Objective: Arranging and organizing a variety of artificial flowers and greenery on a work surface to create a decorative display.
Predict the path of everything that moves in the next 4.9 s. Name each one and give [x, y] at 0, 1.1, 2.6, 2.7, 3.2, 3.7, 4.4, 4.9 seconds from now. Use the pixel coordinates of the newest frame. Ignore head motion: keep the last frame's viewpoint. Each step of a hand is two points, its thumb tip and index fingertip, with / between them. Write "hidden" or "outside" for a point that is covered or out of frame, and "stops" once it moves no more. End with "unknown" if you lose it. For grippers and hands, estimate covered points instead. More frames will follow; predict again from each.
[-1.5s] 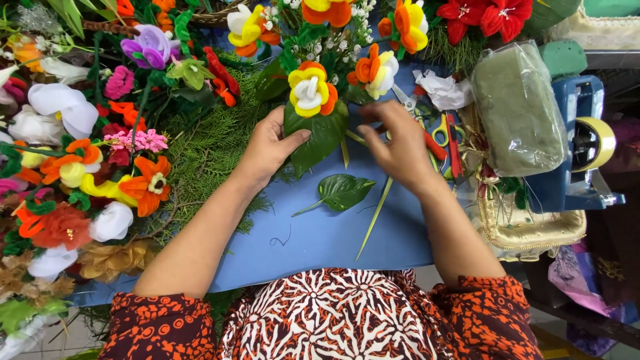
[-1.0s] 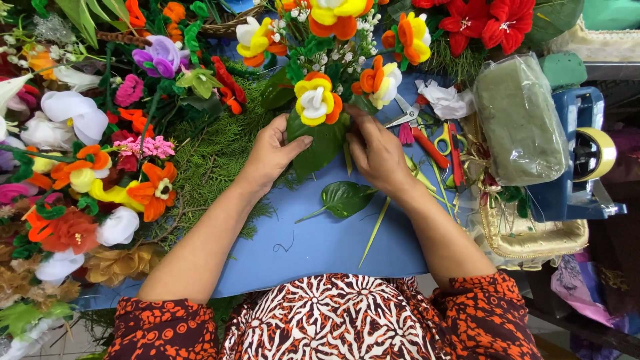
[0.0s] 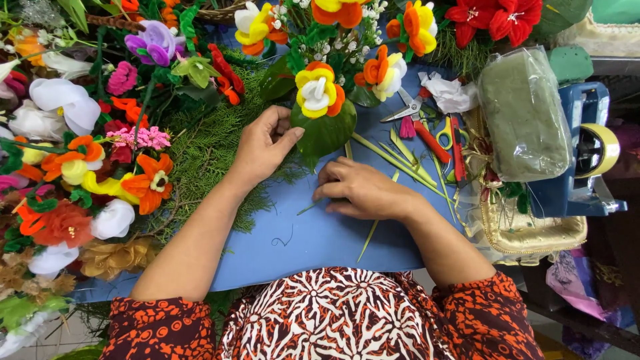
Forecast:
small green leaf with stem: [338, 198] [369, 171] hidden hidden [437, 132] stops
left hand: [296, 130]/[293, 122] [323, 160]/[327, 156] [282, 122]/[289, 120] [272, 116]/[277, 110] [289, 121]/[284, 101] [298, 128]/[288, 99] stops
right hand: [323, 212]/[315, 196] [370, 135]/[365, 127] [392, 125]/[388, 124] [405, 114]/[404, 112] [389, 111]/[388, 105] [375, 121]/[371, 117] [394, 65]/[385, 55] [389, 65]/[372, 60]

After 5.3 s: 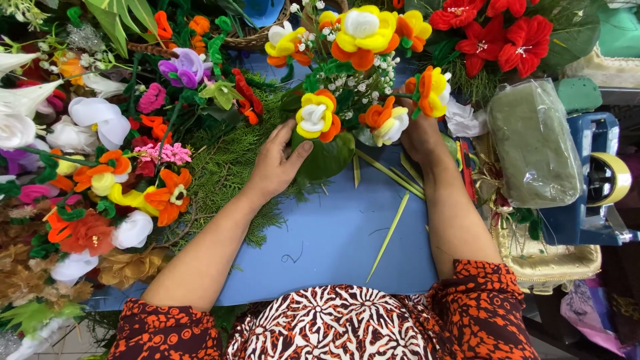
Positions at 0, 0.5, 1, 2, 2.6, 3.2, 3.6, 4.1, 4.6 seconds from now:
purple and white pipe-cleaner flower: [184, 68] [184, 68] [184, 68] [184, 68] [184, 68] [184, 68] [135, 52] [135, 56] [105, 57]
left hand: [310, 144]/[299, 119] [312, 144]/[300, 115] [310, 146]/[297, 117] [300, 140]/[295, 122] [265, 125]/[253, 98] [184, 118]/[170, 97] [131, 106]/[139, 101] [136, 100]/[147, 97] [123, 100]/[140, 94]
right hand: [397, 90]/[396, 109] [396, 96]/[386, 107] [403, 102]/[390, 105] [392, 110]/[383, 121] [412, 111]/[397, 116] [405, 113]/[396, 102] [404, 113]/[393, 102] [397, 115]/[387, 113] [394, 117]/[386, 111]

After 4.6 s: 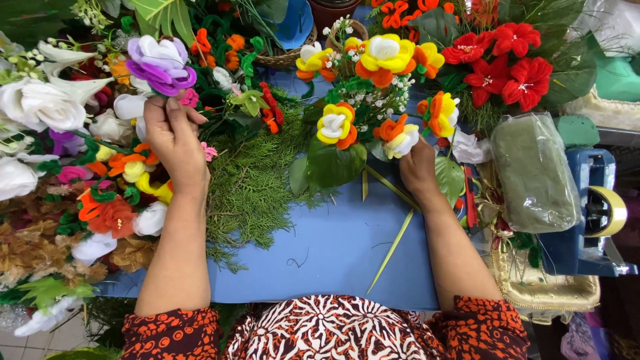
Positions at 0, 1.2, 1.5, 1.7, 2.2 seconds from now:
purple and white pipe-cleaner flower: [160, 64] [117, 56] [108, 62] [121, 60] [109, 66]
left hand: [169, 101]/[184, 98] [162, 108]/[153, 90] [160, 110]/[146, 90] [165, 106]/[152, 89] [166, 107]/[146, 87]

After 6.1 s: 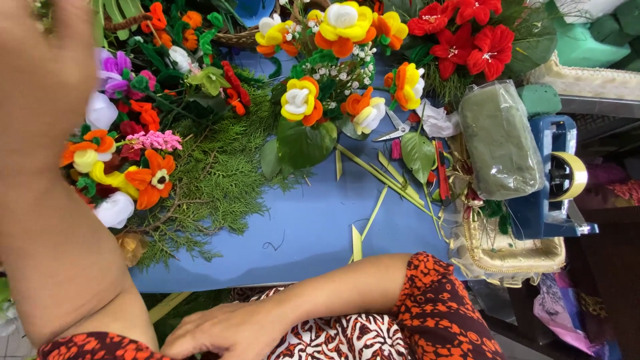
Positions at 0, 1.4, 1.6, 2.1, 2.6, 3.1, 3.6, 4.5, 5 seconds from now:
purple and white pipe-cleaner flower: [113, 73] [113, 73] [113, 73] [113, 73] [113, 73] [113, 73] [113, 73] [56, 47] [75, 58]
left hand: [140, 17]/outside [299, 125]/[284, 100] [304, 129]/[287, 95] [303, 132]/[286, 107] [305, 130]/[285, 96] [212, 95]/[219, 84] [168, 106]/[168, 85] [114, 70]/[95, 30] [155, 84]/[146, 67]
right hand: outside [380, 99]/[377, 94] [374, 102]/[370, 96] [388, 104]/[372, 98] [388, 99]/[371, 99] [381, 108]/[376, 103] [373, 122]/[381, 91] stops

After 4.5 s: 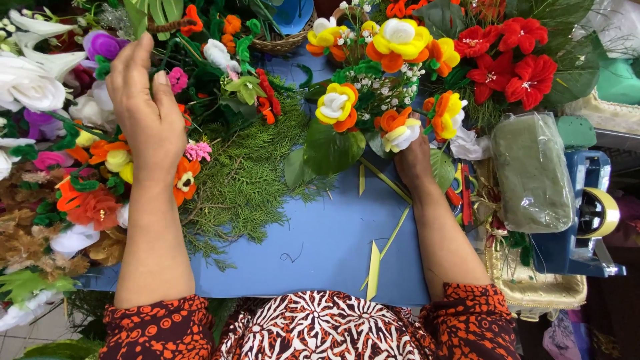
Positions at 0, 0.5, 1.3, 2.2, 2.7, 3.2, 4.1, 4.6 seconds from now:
purple and white pipe-cleaner flower: [104, 50] [116, 58] hidden [146, 75] stops
white pipe-cleaner flower: [219, 55] [219, 55] [196, 15] [228, 30] [236, 46] stops
bunch of white roses and lilies: [32, 77] [32, 77] [32, 77] [32, 77] [32, 77] [29, 77] [45, 67] [27, 18]
orange, yellow and white pipe-cleaner flower: [114, 154] [114, 154] [114, 154] [114, 154] [114, 154] [114, 154] [114, 154] [133, 145]
left hand: [158, 76]/[145, 36] [191, 89]/[185, 72] [176, 55]/[171, 60] [206, 61]/[189, 53] [169, 62]/[148, 30] [77, 96]/outside outside [44, 39]/outside
right hand: [400, 139]/[413, 110] [400, 137]/[413, 109] [402, 134]/[405, 113] [400, 141]/[411, 113] [396, 139]/[404, 115] [401, 139]/[400, 122] [401, 136]/[399, 132] [399, 138]/[404, 114]

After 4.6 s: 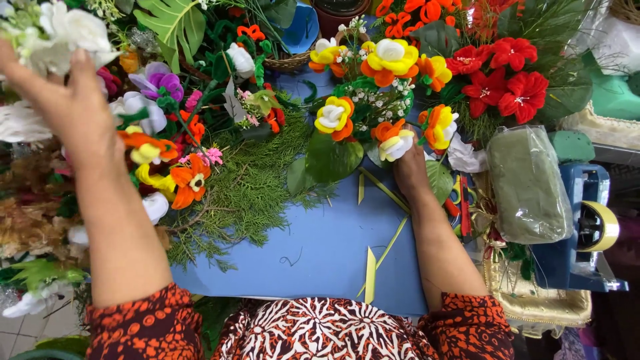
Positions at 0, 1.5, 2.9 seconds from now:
bunch of white roses and lilies: [66, 35] [81, 69] [59, 65]
orange, yellow and white pipe-cleaner flower: [147, 148] [168, 139] [175, 139]
left hand: [79, 52]/outside [120, 102]/[38, 76] [59, 122]/outside
right hand: [396, 148]/[401, 125] [395, 147]/[401, 126] [401, 131]/[394, 124]

